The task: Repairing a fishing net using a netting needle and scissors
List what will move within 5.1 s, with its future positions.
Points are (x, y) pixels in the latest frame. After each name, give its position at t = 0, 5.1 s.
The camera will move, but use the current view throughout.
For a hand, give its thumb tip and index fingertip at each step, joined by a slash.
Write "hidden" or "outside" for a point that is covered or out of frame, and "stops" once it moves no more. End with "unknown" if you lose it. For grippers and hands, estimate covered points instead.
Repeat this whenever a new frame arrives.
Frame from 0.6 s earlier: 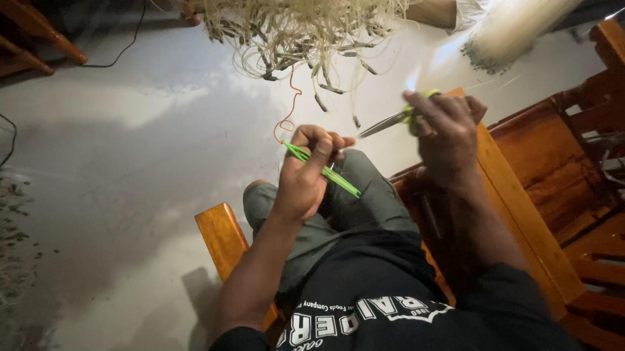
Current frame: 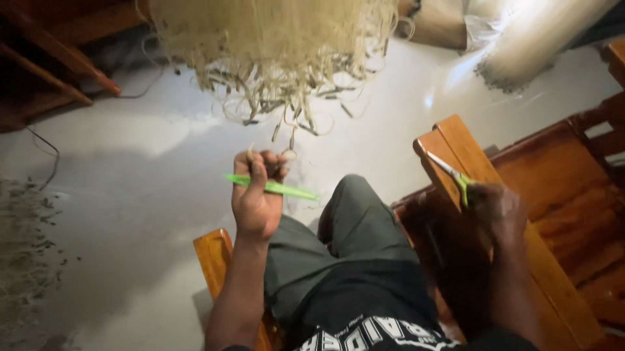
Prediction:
green netting needle: (270, 186) (383, 135)
fishing net line with sinkers: (289, 151) (351, 104)
left hand: (258, 166)/(258, 162) (208, 284)/(249, 281)
right hand: (468, 199)/(468, 192) (358, 130)/(347, 129)

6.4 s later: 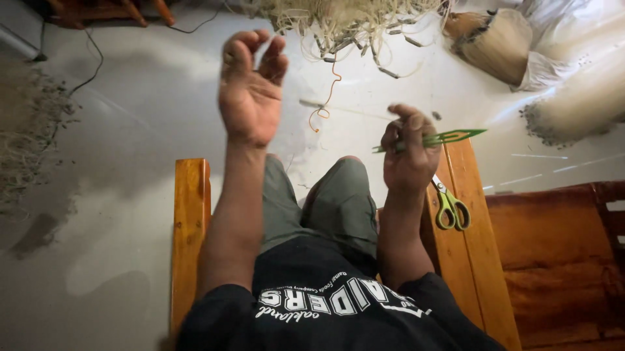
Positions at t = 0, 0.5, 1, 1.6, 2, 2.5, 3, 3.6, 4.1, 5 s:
green-handled scissors: (444, 196) (444, 196) (444, 196) (444, 196) (447, 191) (448, 192) (447, 204) (309, 181) (322, 173) (302, 161)
green netting needle: (430, 140) (408, 120) (384, 102) (458, 187) (455, 216) (455, 209) (449, 207) (312, 196) (322, 197) (307, 189)
fishing net line with sinkers: (312, 104) (300, 112) (276, 102) (144, 87) (149, 93) (133, 104) (166, 91) (240, 90) (191, 111) (192, 122)
left hand: (245, 52)/(254, 41) (164, 85)/(176, 56) (143, 94)/(151, 61) (99, 86)/(72, 38) (101, 75)/(104, 63) (69, 93)/(80, 88) (149, 85)/(120, 47) (234, 98)/(236, 84) (165, 95)/(171, 93) (172, 112)/(176, 106)
right hand: (413, 116)/(398, 109) (397, 98)/(384, 95) (368, 82)/(355, 82) (445, 191)/(455, 186) (454, 235)/(464, 212) (451, 223)/(461, 205) (445, 221)/(459, 206) (287, 195)/(293, 171) (297, 191)/(298, 166) (279, 188)/(276, 154)

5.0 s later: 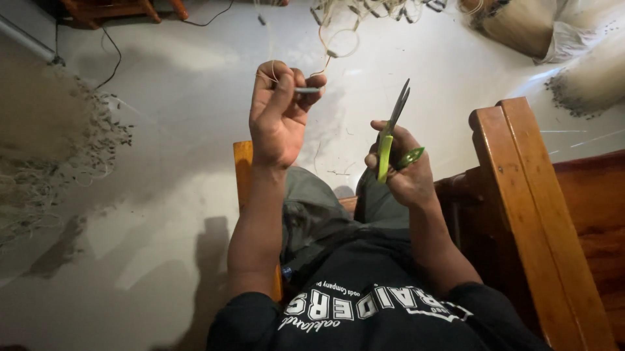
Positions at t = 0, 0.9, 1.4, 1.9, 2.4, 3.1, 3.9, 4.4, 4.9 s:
green-handled scissors: (389, 134) (387, 132) (389, 129) (398, 117) (392, 120) (390, 119) (400, 120) (428, 87) (416, 107)
green netting needle: (408, 159) (408, 159) (410, 156) (413, 147) (407, 140) (403, 139) (413, 142) (431, 112) (414, 125)
fishing net line with sinkers: (307, 90) (332, 88) (336, 96) (340, 93) (357, 107) (353, 109) (363, 111) (354, 117) (336, 114)
left hand: (289, 79)/(290, 74) (319, 84)/(321, 83) (334, 91)/(322, 92) (347, 96)/(338, 90) (356, 109)/(349, 99) (355, 113)/(350, 104) (364, 115)/(358, 105) (335, 97)/(345, 108) (306, 82)/(307, 65)
right hand: (373, 162)/(373, 125) (367, 157)/(373, 124) (369, 153)/(376, 120) (385, 139)/(398, 110) (387, 139)/(403, 103) (384, 135)/(401, 100) (396, 134)/(408, 104) (377, 107)/(397, 82) (358, 122)/(383, 109)

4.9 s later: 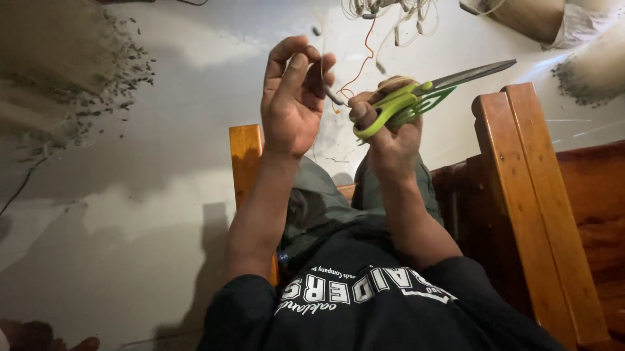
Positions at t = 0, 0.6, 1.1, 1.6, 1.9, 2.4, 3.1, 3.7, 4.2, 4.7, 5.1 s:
green-handled scissors: (418, 91) (439, 92) (484, 91) (507, 81) (437, 112) (392, 103) (392, 100) (396, 104) (506, 106) (528, 169) (546, 193)
green netting needle: (415, 109) (433, 114) (476, 106) (482, 117) (442, 143) (398, 126) (394, 124) (401, 127) (494, 117) (531, 167) (589, 161)
fishing net line with sinkers: (333, 97) (342, 113) (377, 95) (381, 80) (374, 78) (371, 73) (359, 74) (364, 81) (315, 80) (287, 79) (288, 79)
left hand: (302, 62)/(303, 44) (309, 68)/(320, 60) (312, 62)/(321, 66) (347, 83)/(330, 84) (348, 81)/(322, 80) (351, 82)/(326, 85) (339, 88)/(335, 93) (349, 90)/(340, 95) (263, 61)/(267, 68) (215, 47)/(232, 54) (212, 50)/(234, 59)
right hand: (357, 106)/(383, 92) (374, 112)/(400, 92) (411, 92)/(440, 84) (435, 103)/(451, 86) (400, 147)/(400, 110) (377, 130)/(389, 86) (398, 122)/(396, 78) (392, 122)/(394, 86) (477, 128)/(490, 100) (518, 188)/(525, 176) (556, 167)/(586, 153)

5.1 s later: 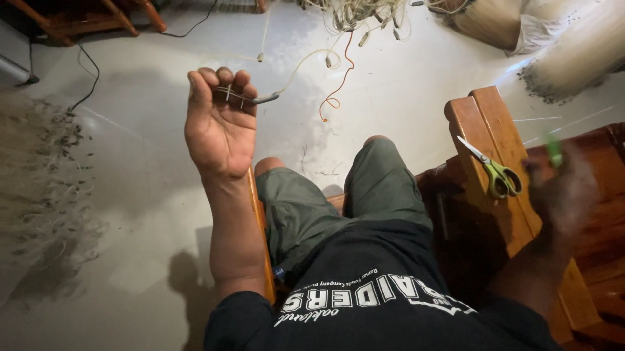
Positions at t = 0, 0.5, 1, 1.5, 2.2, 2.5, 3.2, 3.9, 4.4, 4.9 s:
green netting needle: (554, 153) (428, 111) (419, 85) (496, 86) (528, 119) (524, 130) (442, 88) (470, 106) (491, 108) (449, 81)
fishing net line with sinkers: (266, 98) (340, 107) (332, 116) (332, 103) (322, 104) (314, 106) (350, 116) (330, 118) (325, 117) (324, 110)
left hand: (194, 78)/(214, 84) (330, 116)/(309, 116) (356, 121)/(334, 121) (331, 111)/(305, 113) (309, 106)/(280, 104) (300, 103)/(273, 101) (362, 146)/(329, 124) (317, 111)/(290, 109) (308, 106)/(284, 106) (313, 107)/(286, 109)
right hand: (526, 162)/(550, 146) (426, 120)/(422, 110) (428, 89)/(415, 79) (522, 92)/(514, 66) (561, 120)/(548, 92) (559, 135)/(567, 105) (479, 73)/(446, 61) (596, 94)/(593, 65) outside/(591, 73) (412, 85)/(429, 59)

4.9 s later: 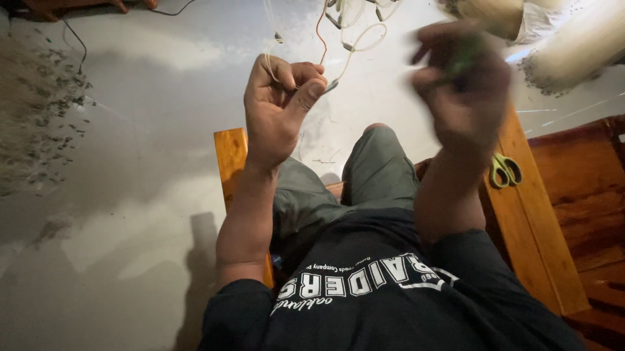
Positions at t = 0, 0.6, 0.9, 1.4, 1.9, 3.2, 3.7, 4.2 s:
green netting needle: (463, 59) (376, 54) (373, 45) (364, 44) (361, 48) (336, 72) (320, 68) (305, 82)
fishing net line with sinkers: (330, 87) (302, 78) (320, 82) (325, 90) (320, 89) (306, 91) (313, 89) (295, 84)
left hand: (319, 83)/(291, 86) (295, 78)/(297, 80) (284, 72)/(286, 73) (305, 76)/(290, 80) (309, 83)/(288, 88) (288, 79)/(264, 85) (298, 78)/(270, 84) (309, 80)/(279, 88)
right hand: (423, 63)/(443, 34) (333, 67)/(337, 69) (333, 61)/(335, 62) (326, 59)/(325, 63) (326, 67)/(323, 74) (342, 78)/(342, 67) (330, 78)/(330, 63) (305, 82)/(305, 75)

